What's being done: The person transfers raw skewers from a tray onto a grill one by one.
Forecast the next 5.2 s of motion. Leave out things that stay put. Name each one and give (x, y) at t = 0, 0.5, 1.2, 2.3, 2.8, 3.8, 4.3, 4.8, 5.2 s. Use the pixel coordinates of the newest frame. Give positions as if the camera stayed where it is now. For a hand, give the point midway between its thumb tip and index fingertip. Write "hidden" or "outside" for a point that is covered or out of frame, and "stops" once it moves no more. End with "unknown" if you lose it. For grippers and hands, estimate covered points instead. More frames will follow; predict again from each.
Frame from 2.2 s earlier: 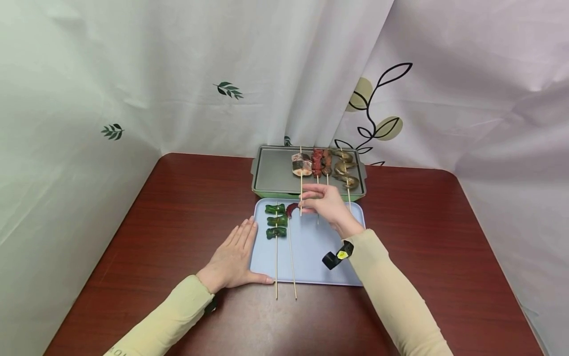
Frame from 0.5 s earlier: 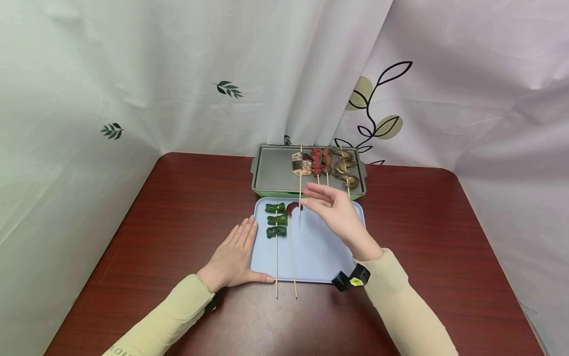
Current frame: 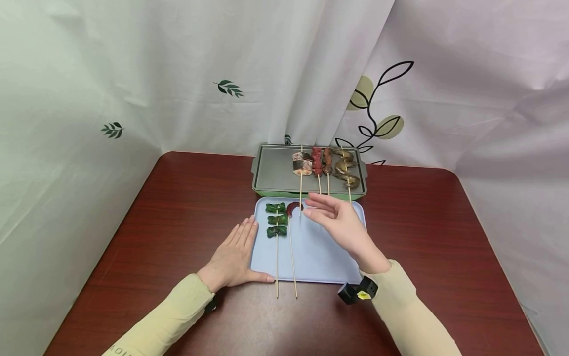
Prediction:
curved red octopus tentacle skewer: (292, 210) (292, 210) (292, 210) (292, 210) (291, 208) (292, 208) (288, 206) (282, 202) (280, 195)
right hand: (303, 203) (304, 220) (300, 244) (290, 261) (291, 263) (293, 264) (293, 265) (289, 265) (288, 261)

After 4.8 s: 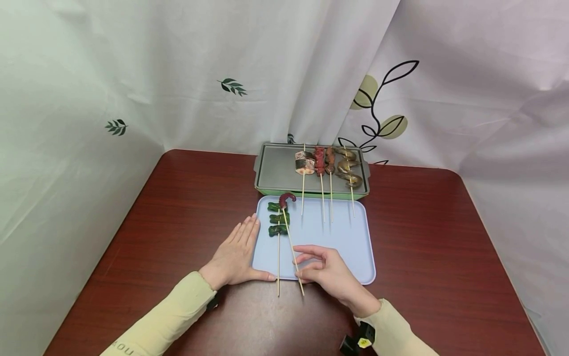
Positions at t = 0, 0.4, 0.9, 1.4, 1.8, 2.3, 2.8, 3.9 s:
curved red octopus tentacle skewer: (284, 201) (283, 194) (282, 186) (296, 163) (304, 145) (300, 139) (291, 145) (289, 152)
right hand: (291, 264) (289, 260) (289, 252) (297, 227) (302, 205) (296, 191) (287, 187) (283, 188)

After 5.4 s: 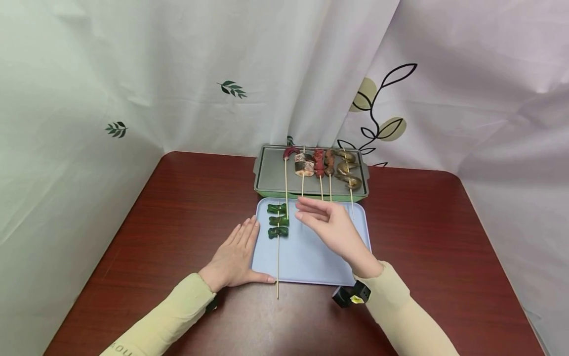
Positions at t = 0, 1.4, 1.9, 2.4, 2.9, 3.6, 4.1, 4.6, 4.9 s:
green pepper skewer: (278, 222) (278, 222) (278, 222) (279, 222) (279, 221) (278, 221) (271, 219) (267, 201) (270, 175)
right hand: (292, 207) (286, 253) (279, 260) (274, 262) (274, 266) (278, 267) (274, 268) (271, 253) (273, 228)

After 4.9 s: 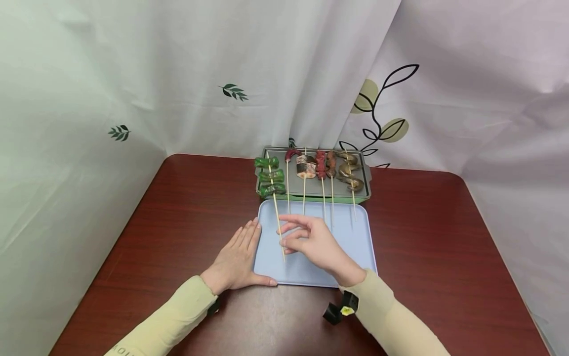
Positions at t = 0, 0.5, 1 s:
green pepper skewer: (271, 177) (275, 151) (275, 165)
right hand: (275, 230) (273, 197) (269, 199)

